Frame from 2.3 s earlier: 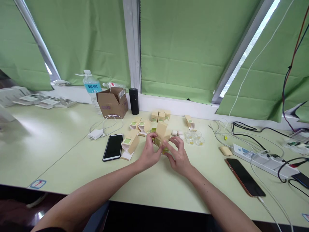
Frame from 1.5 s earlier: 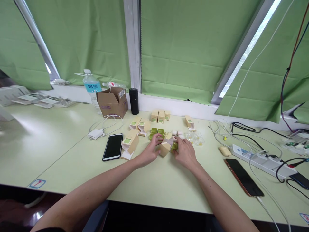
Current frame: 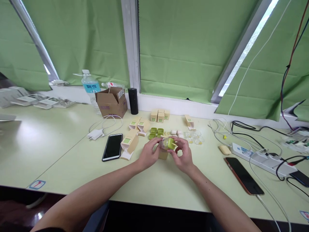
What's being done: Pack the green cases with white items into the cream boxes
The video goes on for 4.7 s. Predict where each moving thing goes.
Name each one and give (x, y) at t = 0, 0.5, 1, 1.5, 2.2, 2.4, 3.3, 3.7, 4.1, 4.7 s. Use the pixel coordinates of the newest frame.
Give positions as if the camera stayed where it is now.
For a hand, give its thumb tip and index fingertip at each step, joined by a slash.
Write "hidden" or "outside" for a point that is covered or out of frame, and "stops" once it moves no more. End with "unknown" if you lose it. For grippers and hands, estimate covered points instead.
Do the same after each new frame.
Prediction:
assembled green and clear case: (168, 144) (166, 147) (165, 148) (164, 150) hidden hidden hidden hidden hidden hidden
left hand: (161, 145)/(165, 141) (160, 145)/(165, 140) (161, 145)/(165, 140) (161, 145)/(165, 140) (163, 145)/(162, 140) (163, 146)/(161, 138) (161, 148)/(162, 147) (164, 151)/(163, 150) (163, 150)/(163, 152) (159, 145)/(161, 143)
right hand: (169, 150)/(173, 141) (167, 152)/(165, 147) (169, 146)/(166, 147) (167, 147)/(164, 149) (170, 145)/(172, 140) (168, 146)/(170, 139) (170, 149)/(170, 150) (169, 150)/(169, 153) (170, 150)/(169, 155) (171, 156)/(168, 147)

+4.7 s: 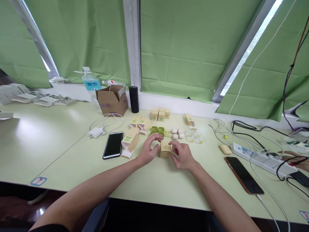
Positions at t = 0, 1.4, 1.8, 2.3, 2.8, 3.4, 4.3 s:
cream cardboard box: (166, 150) (168, 150) (169, 150) (172, 116) (169, 119) stops
left hand: (160, 144)/(162, 142) (163, 151)/(168, 139) (166, 152)/(173, 144) (170, 118)/(173, 110) (168, 121)/(172, 115) (172, 128)/(171, 121) (161, 140)/(162, 141)
right hand: (171, 155)/(168, 146) (173, 141)/(171, 140) (177, 136)/(175, 139) (177, 136)/(174, 139) (175, 137)/(172, 141) (175, 137)/(172, 141) (168, 146)/(167, 148)

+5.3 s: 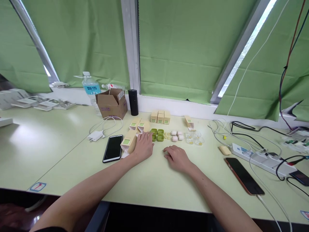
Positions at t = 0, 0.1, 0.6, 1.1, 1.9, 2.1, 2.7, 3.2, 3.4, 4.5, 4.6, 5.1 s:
green case lid: (154, 138) (154, 138) (155, 140) (158, 138) (158, 139) (158, 140) (163, 144) (164, 144) (163, 144) (165, 149) stops
small yellow loop handle: hidden hidden hidden hidden hidden (171, 140) (172, 141) (167, 146) (168, 146) hidden hidden hidden
left hand: (152, 143)/(153, 134) (152, 143)/(153, 134) (154, 144)/(152, 138) (156, 143)/(157, 136) (156, 144)/(157, 137) (156, 145)/(158, 137) (162, 149)/(163, 140) (163, 149)/(166, 138) (162, 148)/(165, 138) (165, 152)/(169, 145) (165, 152)/(170, 146) (165, 149)/(170, 144)
right hand: (167, 155)/(164, 153) (168, 155)/(164, 153) (169, 149)/(166, 145) (165, 148)/(166, 141) (173, 144)/(169, 142) (172, 143)/(174, 141) (174, 141)/(173, 140) (168, 147)/(168, 146) (169, 147)/(169, 145) (169, 149)/(165, 151) (168, 150)/(165, 152) (170, 150)/(164, 148)

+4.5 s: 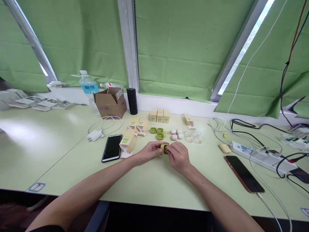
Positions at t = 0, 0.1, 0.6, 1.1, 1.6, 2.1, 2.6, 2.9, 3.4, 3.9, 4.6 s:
left hand: (164, 151)/(169, 144) (164, 151)/(169, 145) (164, 148)/(169, 143) (162, 145)/(163, 142) (163, 146)/(163, 147) (163, 145)/(162, 147) (163, 152)/(164, 140) (163, 150)/(164, 140) stops
right hand: (168, 148)/(164, 150) (168, 149)/(164, 151) (169, 149)/(163, 147) (166, 150)/(166, 140) (166, 151)/(165, 143) (166, 151)/(165, 143) (167, 150)/(166, 141) (168, 149)/(164, 145) stops

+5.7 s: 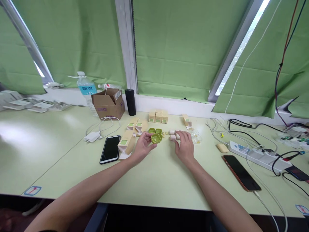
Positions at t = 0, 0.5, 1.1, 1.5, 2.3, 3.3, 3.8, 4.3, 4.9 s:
green case lid: (156, 139) (159, 142) (159, 140) (161, 144) (161, 145) (162, 146) (161, 145) (158, 141) (158, 145)
small white insert: (172, 138) (172, 137) (171, 138) (166, 143) (166, 145) (166, 146) (164, 146) (160, 143) (161, 147)
left hand: (158, 144)/(153, 137) (160, 147)/(157, 139) (160, 146)/(159, 136) (161, 148)/(162, 139) (162, 149)/(162, 140) (162, 150)/(163, 141) (164, 151)/(163, 140) (160, 143)/(162, 137) (164, 146)/(165, 140)
right hand: (176, 140)/(174, 132) (176, 140)/(172, 137) (171, 140)/(171, 135) (166, 145)/(165, 140) (165, 147)/(163, 141) (165, 147)/(162, 144) (163, 146)/(161, 144) (162, 151)/(162, 142) (164, 150)/(158, 143)

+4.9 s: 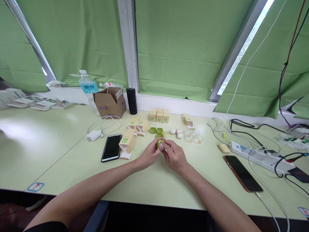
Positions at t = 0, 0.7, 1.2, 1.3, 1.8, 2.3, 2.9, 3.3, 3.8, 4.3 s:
green case lid: (159, 144) (159, 145) (161, 143) (162, 143) (157, 135) (156, 134) (159, 139) (160, 141) (161, 143) (163, 144)
small yellow loop handle: hidden hidden hidden hidden hidden hidden (156, 137) (157, 138) (158, 139) (162, 140)
small white insert: (162, 146) (161, 147) (163, 145) (163, 145) (158, 137) (159, 137) (162, 142) (162, 145) (163, 147) hidden
clear plastic case cup: (188, 139) (188, 139) (188, 139) (188, 139) (189, 138) (167, 147) (165, 148) stops
left hand: (165, 145)/(166, 140) (165, 146)/(166, 145) (162, 147)/(168, 141) (161, 145)/(167, 140) (157, 139)/(158, 131) (157, 139)/(156, 130) (159, 144)/(160, 136) (160, 146)/(162, 138) (161, 148)/(162, 139) (161, 147)/(161, 135)
right hand: (164, 149)/(159, 142) (163, 149)/(160, 139) (164, 148)/(161, 140) (164, 148)/(163, 138) (193, 142)/(189, 142) (166, 151)/(165, 145) (165, 151)/(167, 137) stops

